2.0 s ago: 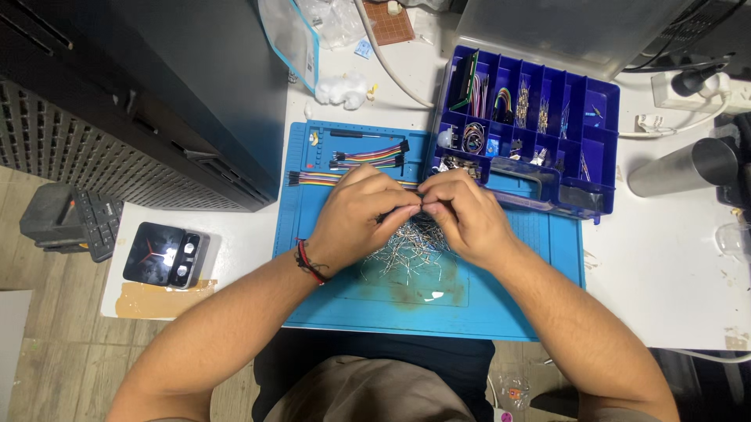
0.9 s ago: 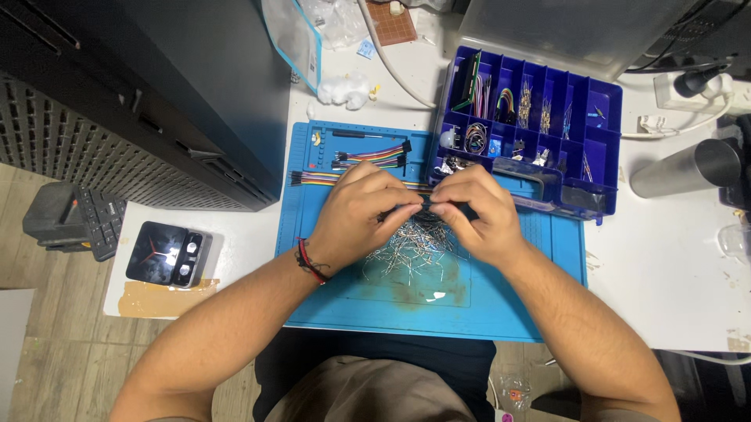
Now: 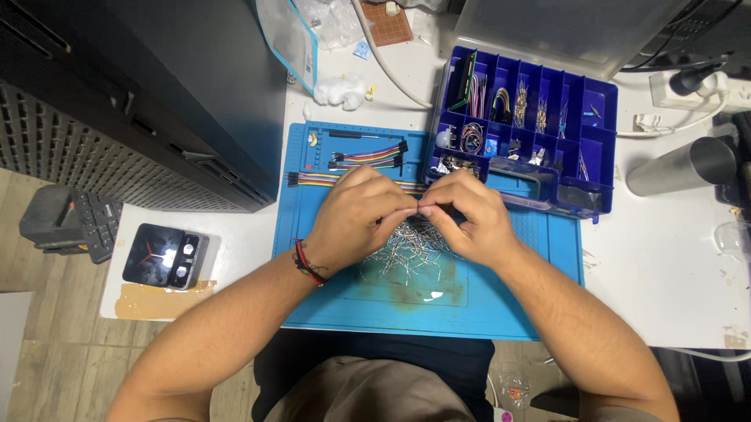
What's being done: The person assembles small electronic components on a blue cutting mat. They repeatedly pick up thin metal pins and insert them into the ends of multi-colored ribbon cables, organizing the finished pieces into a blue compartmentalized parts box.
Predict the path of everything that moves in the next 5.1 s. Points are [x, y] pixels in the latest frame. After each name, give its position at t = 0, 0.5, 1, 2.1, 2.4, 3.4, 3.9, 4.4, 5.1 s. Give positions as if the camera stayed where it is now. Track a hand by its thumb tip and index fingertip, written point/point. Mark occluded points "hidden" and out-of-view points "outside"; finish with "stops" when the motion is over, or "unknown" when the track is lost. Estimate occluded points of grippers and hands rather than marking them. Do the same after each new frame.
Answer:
small blue resistor with wire leads: [418, 209] [419, 207] [419, 207] [432, 194] [427, 206] [420, 206] hidden hidden hidden
left hand: [413, 208]/[415, 207] [413, 208]/[416, 203] [413, 208]/[416, 202] [411, 198]/[411, 186] [415, 205]/[410, 200] [411, 206]/[404, 205] [412, 199]/[406, 194] [408, 198]/[405, 200] [403, 224]/[401, 204]
right hand: [422, 202]/[421, 204] [424, 203]/[423, 204] [423, 202]/[423, 203] [455, 189]/[458, 191] [439, 204]/[440, 204] [425, 200]/[426, 203] [509, 139]/[502, 138] [561, 117]/[564, 115] [466, 174]/[468, 168]

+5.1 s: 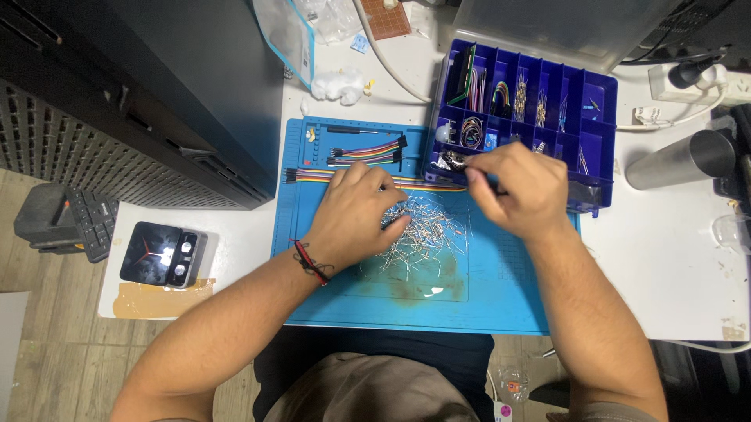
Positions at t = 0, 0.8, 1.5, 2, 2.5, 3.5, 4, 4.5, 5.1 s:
left hand: [403, 220]/[401, 200] [409, 203]/[408, 200] [414, 198]/[419, 186] [420, 207]/[423, 202] stops
right hand: [466, 168]/[469, 162] [434, 198]/[432, 180] [438, 198]/[434, 198] [437, 205]/[437, 207] [434, 207]/[435, 212] [428, 207]/[434, 210] stops

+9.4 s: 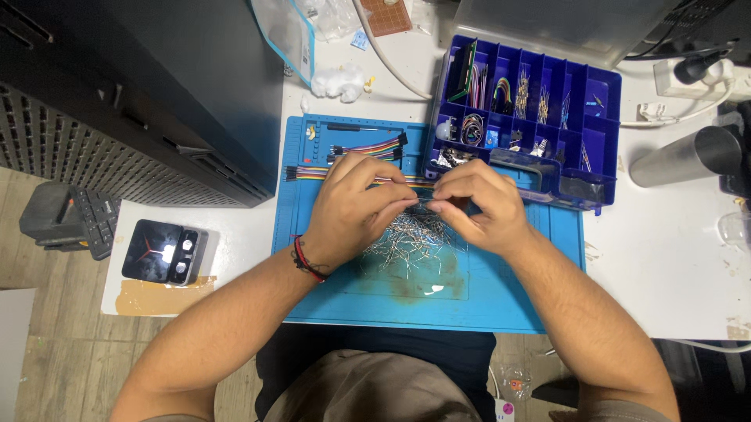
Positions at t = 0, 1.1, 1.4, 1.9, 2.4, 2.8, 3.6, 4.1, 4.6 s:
right hand: [430, 200]/[433, 198] [432, 198]/[436, 201] [432, 200]/[438, 202] [422, 204]/[426, 203] [427, 202]/[428, 204] [417, 213]/[414, 207] [426, 199]/[428, 199] [424, 198]/[425, 197] [429, 201]/[430, 197]

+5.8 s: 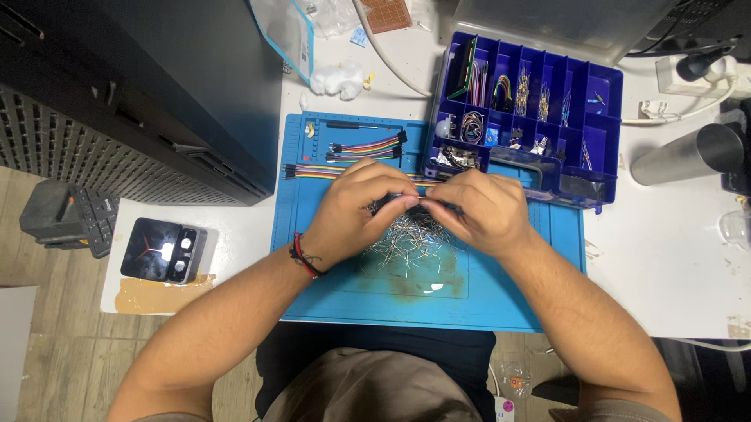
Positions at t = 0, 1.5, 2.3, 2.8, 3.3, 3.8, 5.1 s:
small blue resistor with wire leads: [420, 198] [428, 199] [424, 204] [443, 197] hidden hidden hidden
left hand: [415, 199]/[419, 195] [411, 196]/[417, 192] [417, 203]/[423, 199] [421, 204]/[424, 177] [399, 181]/[401, 170] [345, 133]/[348, 119] [398, 205]/[398, 187]
right hand: [426, 195]/[429, 193] [437, 201]/[439, 199] [431, 201]/[430, 200] [443, 192]/[443, 192] [546, 80]/[556, 72] [471, 129]/[467, 116] [395, 196]/[392, 187]

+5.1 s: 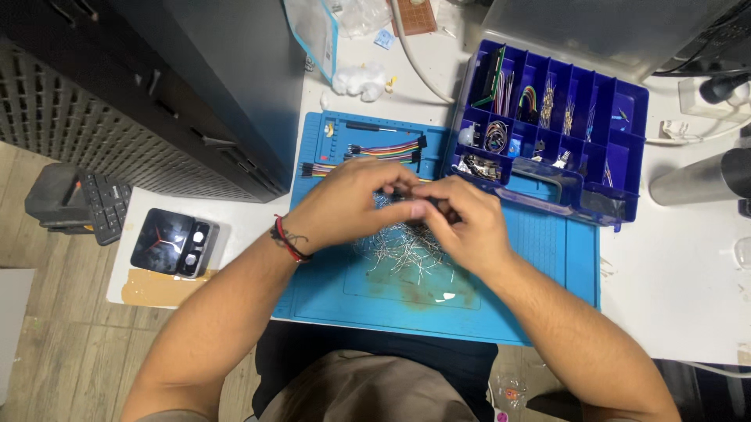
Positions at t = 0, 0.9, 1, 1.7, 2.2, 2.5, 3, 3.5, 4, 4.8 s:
small blue resistor with wire leads: hidden [425, 195] [423, 193] [431, 190] [433, 201] stops
left hand: [420, 211]/[421, 193] [411, 195]/[422, 188] [412, 197]/[424, 188] [425, 191]/[432, 183] [424, 197]/[432, 189] [430, 205]/[435, 191] [431, 201]/[437, 196] [430, 201]/[435, 199] [429, 203]/[434, 202] [432, 200]/[439, 198]
right hand: [416, 202]/[414, 192] [423, 201]/[426, 191] [426, 193]/[427, 189] [436, 189]/[435, 188] [438, 196]/[440, 201] [447, 196]/[446, 202] [442, 199]/[445, 200] [436, 202]/[440, 200] stops

